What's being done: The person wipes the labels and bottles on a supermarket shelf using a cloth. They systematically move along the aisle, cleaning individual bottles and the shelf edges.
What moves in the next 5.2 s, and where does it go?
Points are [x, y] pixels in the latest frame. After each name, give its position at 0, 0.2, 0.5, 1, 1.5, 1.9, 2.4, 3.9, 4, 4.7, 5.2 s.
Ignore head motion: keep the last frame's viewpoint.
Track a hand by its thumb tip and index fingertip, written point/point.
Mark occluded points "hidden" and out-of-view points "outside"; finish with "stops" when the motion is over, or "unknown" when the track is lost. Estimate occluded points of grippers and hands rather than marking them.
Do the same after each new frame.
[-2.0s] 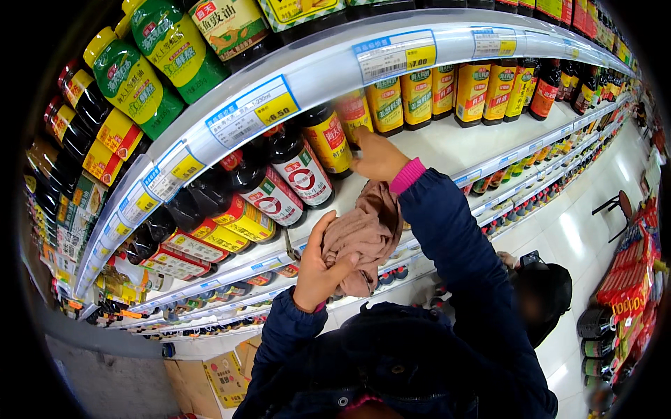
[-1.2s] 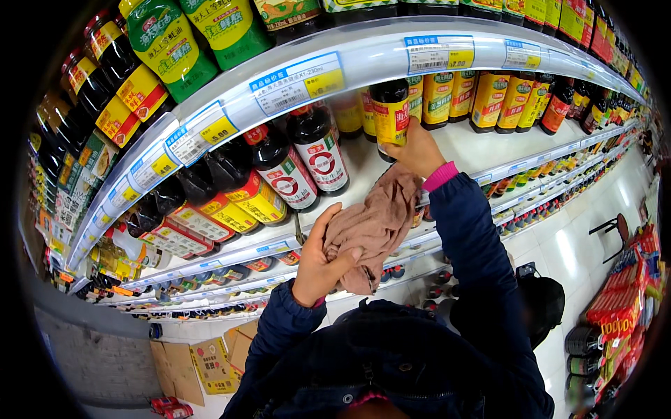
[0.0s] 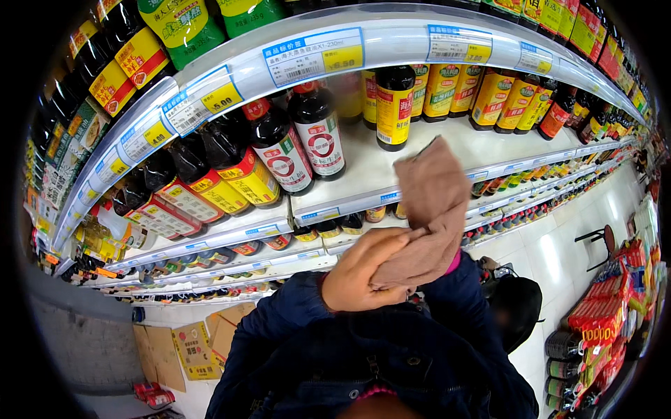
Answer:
pinkish-brown cloth: [430, 218] [409, 226] [430, 216] [445, 245] [443, 228] [380, 139] [370, 160] [359, 180] [358, 178] [376, 196] [395, 223]
soy sauce bottle with white label: [319, 138] [319, 138] [319, 138] [319, 138] [345, 143] hidden hidden [366, 126] [365, 125] [355, 114] [346, 106]
left hand: [402, 287]/[403, 233] [411, 282]/[400, 222] [430, 284]/[424, 217] [354, 107]/[312, 65] [344, 73]/[329, 66] [357, 76]/[354, 69] [360, 81]/[361, 65] [371, 76]/[365, 64] [371, 77]/[367, 67] [378, 132]/[353, 109] [365, 107]/[336, 89]
right hand: [433, 197]/[436, 176] [417, 216]/[402, 186] [413, 219]/[420, 181] [415, 236]/[441, 181] [413, 216]/[438, 182] [377, 110]/[378, 81] [346, 100]/[342, 77] [344, 165]/[346, 163] [345, 170]/[348, 166] [374, 183]/[371, 173] [395, 220]/[397, 219]

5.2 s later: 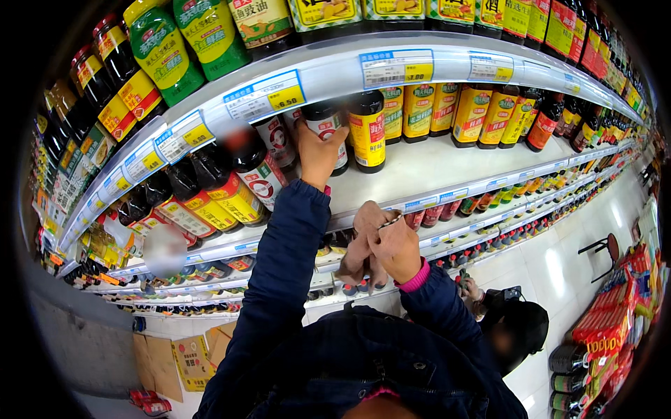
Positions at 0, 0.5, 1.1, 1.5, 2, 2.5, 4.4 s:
pinkish-brown cloth: [370, 241] [383, 249] [394, 258] [409, 277] [385, 307] [332, 331] [325, 332]
left hand: [345, 131]/[318, 115] [340, 144]/[318, 131] [369, 311]/[377, 264] [388, 314]/[400, 292] [347, 292]/[353, 293] [295, 329]/[295, 324] [299, 318]/[314, 323]
right hand: [370, 239]/[372, 237] [372, 247]/[375, 240] [381, 253]/[403, 246] [409, 275]/[428, 273] [417, 311]/[428, 307] [343, 341]/[344, 351] [345, 325]/[347, 314]

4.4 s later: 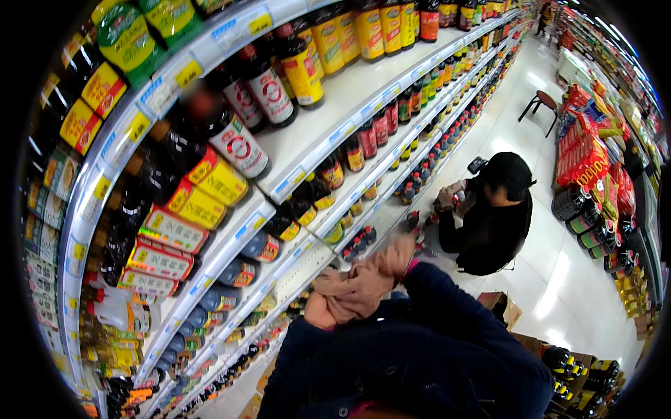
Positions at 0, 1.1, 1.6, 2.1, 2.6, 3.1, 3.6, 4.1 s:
pinkish-brown cloth: [362, 281] [365, 253] [354, 218] [379, 154] [365, 115] [302, 109] [281, 99] [261, 107]
soy sauce bottle with white label: [235, 141] [235, 141] [235, 141] [235, 141] [240, 152] [257, 134] [250, 136] hidden
left hand: [331, 281]/[347, 275] [332, 264]/[333, 254] [391, 258]/[377, 223] [244, 122]/[194, 112] [204, 104]/[194, 100] [230, 78]/[223, 75] [248, 129]/[224, 126] [274, 138]/[232, 123]
right hand: [373, 266]/[367, 256] [350, 264]/[350, 246] [339, 224]/[335, 208] [360, 169]/[356, 139] [349, 122]/[345, 97] [284, 105]/[271, 94] [253, 97]/[232, 94] [225, 111]/[204, 108]

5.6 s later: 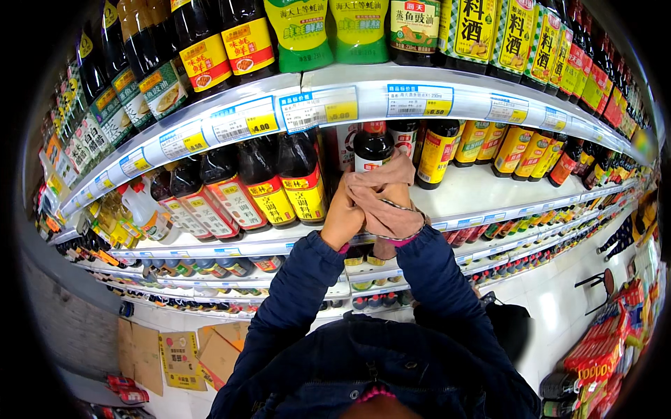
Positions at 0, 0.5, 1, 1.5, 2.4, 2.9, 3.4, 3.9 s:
pinkish-brown cloth: [384, 199] [403, 212] [479, 228] [454, 241] [300, 195] [286, 191] [309, 203] [315, 205]
cooking wine bottle with yellow-red label: [303, 186] [303, 186] [303, 186] [303, 186] hidden hidden [293, 177] [297, 177]
left hand: [371, 203]/[365, 167] [375, 191]/[354, 154] [383, 187]/[357, 161] [382, 177]/[346, 145] [322, 227]/[304, 203] [324, 233]/[302, 210] [322, 235]/[298, 206] [334, 242]/[313, 211]
right hand: [362, 200]/[354, 183] [388, 189]/[386, 174] [498, 202]/[497, 189] [468, 210]/[468, 198] [290, 133]/[294, 124] [278, 156]/[289, 143] [302, 200]/[311, 174] [312, 189]/[324, 160]

